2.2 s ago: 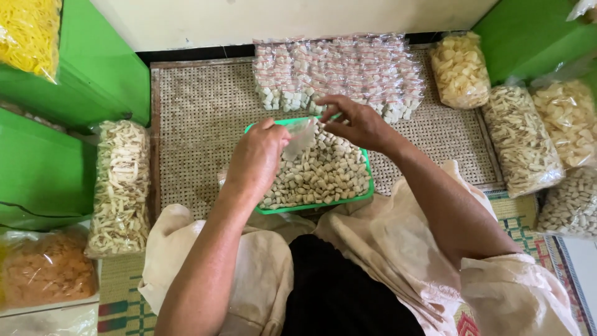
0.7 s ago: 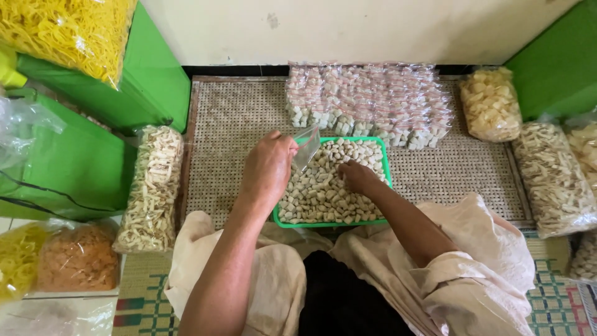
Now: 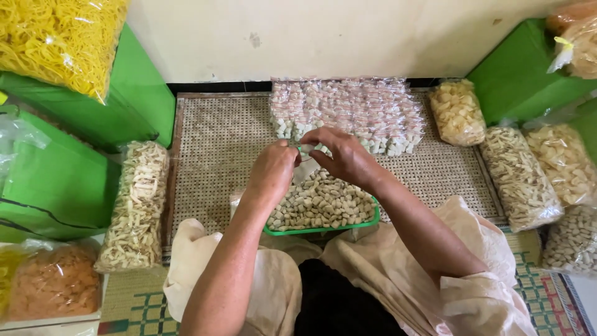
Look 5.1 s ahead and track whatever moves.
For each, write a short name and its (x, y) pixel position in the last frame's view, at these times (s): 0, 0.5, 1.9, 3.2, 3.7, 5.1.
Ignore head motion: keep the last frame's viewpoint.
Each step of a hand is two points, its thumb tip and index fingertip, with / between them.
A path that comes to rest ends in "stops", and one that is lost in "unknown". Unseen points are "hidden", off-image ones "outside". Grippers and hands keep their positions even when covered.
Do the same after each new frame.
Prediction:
small clear zip bag: (305, 165) (305, 169) (311, 161) (300, 148) (298, 146) (304, 162)
small white snack piece: hidden (305, 169) hidden (298, 160) (297, 159) hidden
left hand: (292, 165)/(295, 167) (290, 167)/(294, 166) (298, 154)/(299, 152) (283, 151)/(283, 149) (281, 149)/(281, 149) (283, 162)/(289, 159)
right hand: (311, 151)/(304, 141) (314, 152)/(304, 153) (309, 167)/(303, 159) (318, 175)/(316, 170) (314, 186)/(313, 181) (303, 144)/(301, 149)

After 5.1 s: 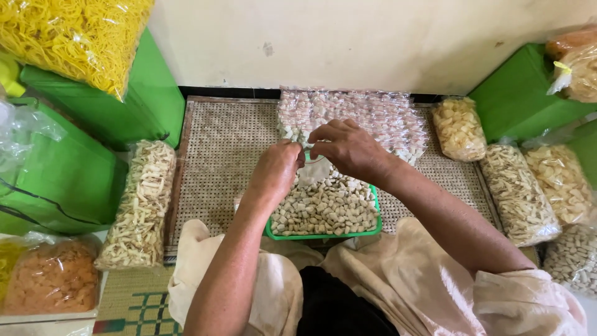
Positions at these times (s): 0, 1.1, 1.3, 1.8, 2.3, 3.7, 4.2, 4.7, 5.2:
small clear zip bag: (314, 168) (315, 154) (315, 154) (314, 160) (318, 163) (304, 163) stops
left hand: (294, 166)/(300, 164) (301, 160)/(301, 160) (300, 160)/(300, 160) (297, 158)/(298, 158) (298, 158)/(300, 157) (288, 157)/(287, 161) (286, 157)/(284, 161) stops
right hand: (316, 150)/(314, 154) (313, 173)/(317, 160) (313, 168)/(318, 161) (319, 171)/(314, 166) (321, 173)/(315, 167) (328, 203)/(323, 196) (332, 197)/(326, 187) (325, 184)/(321, 178) (301, 210)/(299, 206)

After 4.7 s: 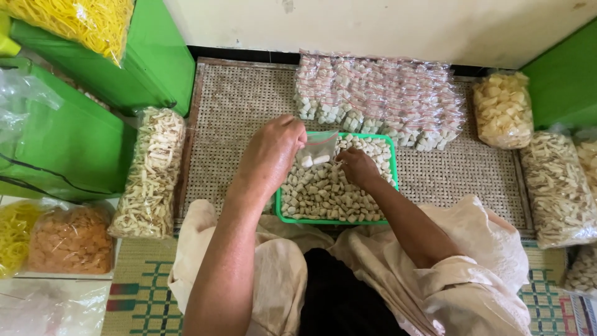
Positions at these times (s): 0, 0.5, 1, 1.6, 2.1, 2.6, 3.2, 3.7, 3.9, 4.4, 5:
small clear zip bag: (317, 150) (320, 147) (322, 151) (341, 161) (346, 149) (335, 143) (335, 142) (336, 148) (344, 152) (344, 159) (343, 160)
small white snack piece: hidden hidden hidden hidden hidden hidden hidden hidden (370, 122) (367, 136) (355, 141)
left hand: (296, 141)/(296, 147) (297, 139)/(298, 144) (305, 144)/(300, 149) (320, 150)/(323, 155) (326, 148)/(324, 147) (315, 141)/(313, 141) (312, 144)/(308, 142) (315, 147)/(310, 146) (322, 150)/(318, 148) (325, 158)/(320, 156) (322, 158)/(317, 157)
right hand: (343, 166)/(338, 159) (315, 193)/(313, 188) (339, 163)/(334, 156) (350, 147)/(352, 141) (383, 140)/(378, 121) (369, 160)/(366, 152) (363, 176)/(360, 170) (356, 147)/(353, 135) (372, 134)/(372, 116) (378, 137)/(372, 125) (371, 143)/(364, 133)

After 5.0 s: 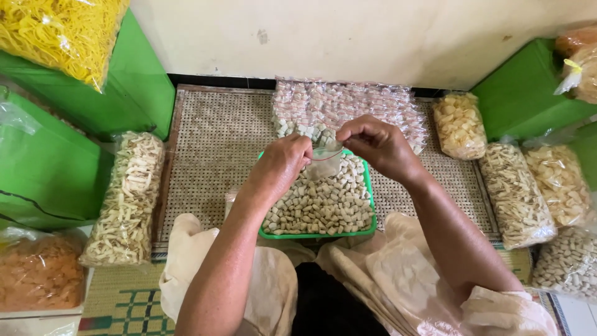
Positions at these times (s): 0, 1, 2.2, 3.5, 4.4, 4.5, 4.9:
small clear zip bag: (324, 163) (324, 162) (316, 156) (310, 159) (316, 169) stops
small white snack piece: hidden hidden hidden hidden (353, 134) (351, 133) (323, 154)
left hand: (305, 163)/(301, 161) (306, 156)/(302, 158) (297, 156)/(295, 156) (291, 165)/(288, 164) (298, 167)/(294, 166) (300, 168)/(296, 167) (303, 170)/(300, 169)
right hand: (347, 145)/(341, 136) (340, 153)/(335, 137) (337, 163)/(333, 140) (338, 209)/(328, 206) (355, 142)/(353, 130) (355, 142)/(352, 129) (329, 157)/(326, 148)

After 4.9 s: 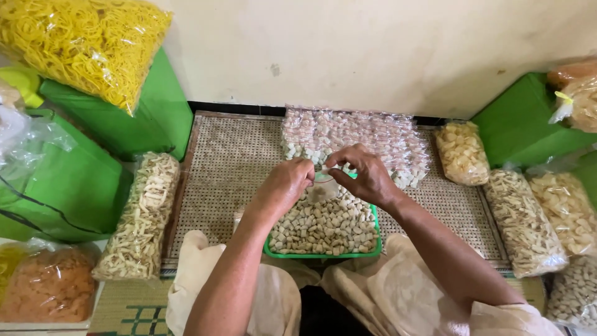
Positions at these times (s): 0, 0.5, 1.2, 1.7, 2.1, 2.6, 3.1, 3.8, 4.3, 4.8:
small clear zip bag: (323, 187) (322, 186) (321, 193) (322, 181) (324, 175) (324, 176) (318, 173) (310, 172) (310, 174) (317, 182)
small white snack piece: hidden hidden hidden hidden hidden hidden hidden hidden (323, 190) (326, 159)
left hand: (308, 186)/(305, 184) (305, 184)/(303, 184) (306, 184)/(307, 184) (305, 180)/(305, 179) (306, 176)/(305, 173) (304, 173)/(303, 172) (300, 172)/(299, 170) (293, 172)/(292, 169) (292, 172)/(291, 170) (300, 180)/(297, 180)
right hand: (332, 173)/(329, 164) (336, 171)/(330, 171) (325, 197)/(319, 191) (331, 191)/(316, 160) (321, 193)/(321, 141) (322, 186)/(319, 172) (329, 185)/(322, 167) (340, 209)/(334, 203) (326, 194)/(325, 185) (332, 164)/(331, 154)

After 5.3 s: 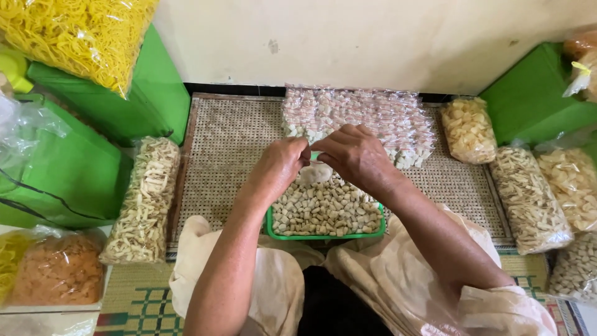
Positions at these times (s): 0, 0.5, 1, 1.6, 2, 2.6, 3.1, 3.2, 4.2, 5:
small clear zip bag: (314, 171) (321, 158) (320, 157) (315, 154) (318, 156) (318, 157) (317, 159) (316, 159) (317, 162) (317, 168)
small white snack piece: hidden hidden hidden hidden hidden hidden hidden hidden (351, 192) (320, 153)
right hand: (319, 154)/(320, 150) (331, 172)/(329, 153) (322, 164)/(318, 147) (374, 208)/(370, 207) (371, 217)/(369, 214) (367, 216)/(366, 210) (366, 215)/(366, 213) (368, 219)/(370, 218) (355, 197)/(355, 191) (328, 152)/(318, 149)

